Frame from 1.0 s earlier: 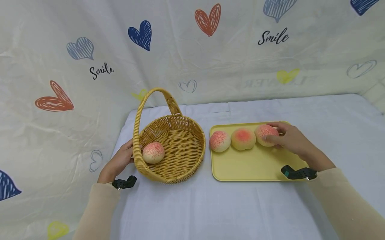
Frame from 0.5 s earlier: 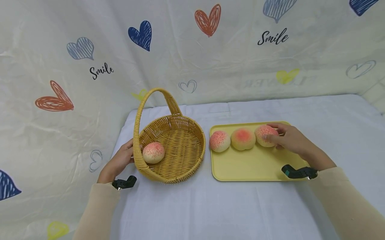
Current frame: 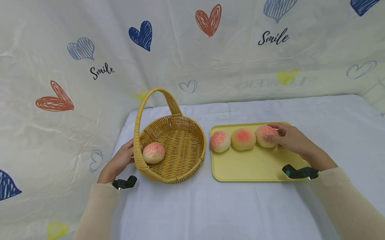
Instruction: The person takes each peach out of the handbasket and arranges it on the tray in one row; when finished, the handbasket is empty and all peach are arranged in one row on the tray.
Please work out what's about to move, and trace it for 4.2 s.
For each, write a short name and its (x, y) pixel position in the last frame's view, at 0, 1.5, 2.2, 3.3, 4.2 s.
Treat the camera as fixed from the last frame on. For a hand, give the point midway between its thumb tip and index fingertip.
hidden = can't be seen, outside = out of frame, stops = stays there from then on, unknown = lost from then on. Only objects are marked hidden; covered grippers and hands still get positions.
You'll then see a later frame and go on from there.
right hand: (271, 132) (272, 131) (272, 132) (271, 132) (256, 114)

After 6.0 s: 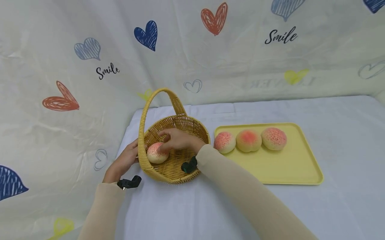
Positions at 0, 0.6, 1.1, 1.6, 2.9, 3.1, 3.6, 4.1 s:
pink speckled peach: (158, 153) (157, 153) (159, 150) (170, 142) (221, 131) (235, 128) (262, 123) (282, 122)
right hand: (162, 143) (159, 151) (161, 150) (170, 142) (223, 129) (237, 126) (265, 120) (285, 119)

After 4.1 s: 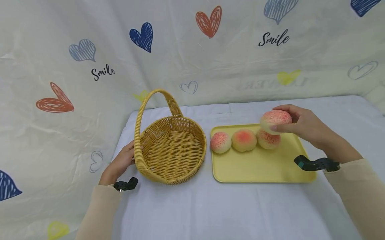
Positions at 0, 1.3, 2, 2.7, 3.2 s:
pink speckled peach: (276, 122) (293, 131) (292, 135) stops
right hand: (279, 119) (295, 127) (294, 131) (294, 132) (295, 128)

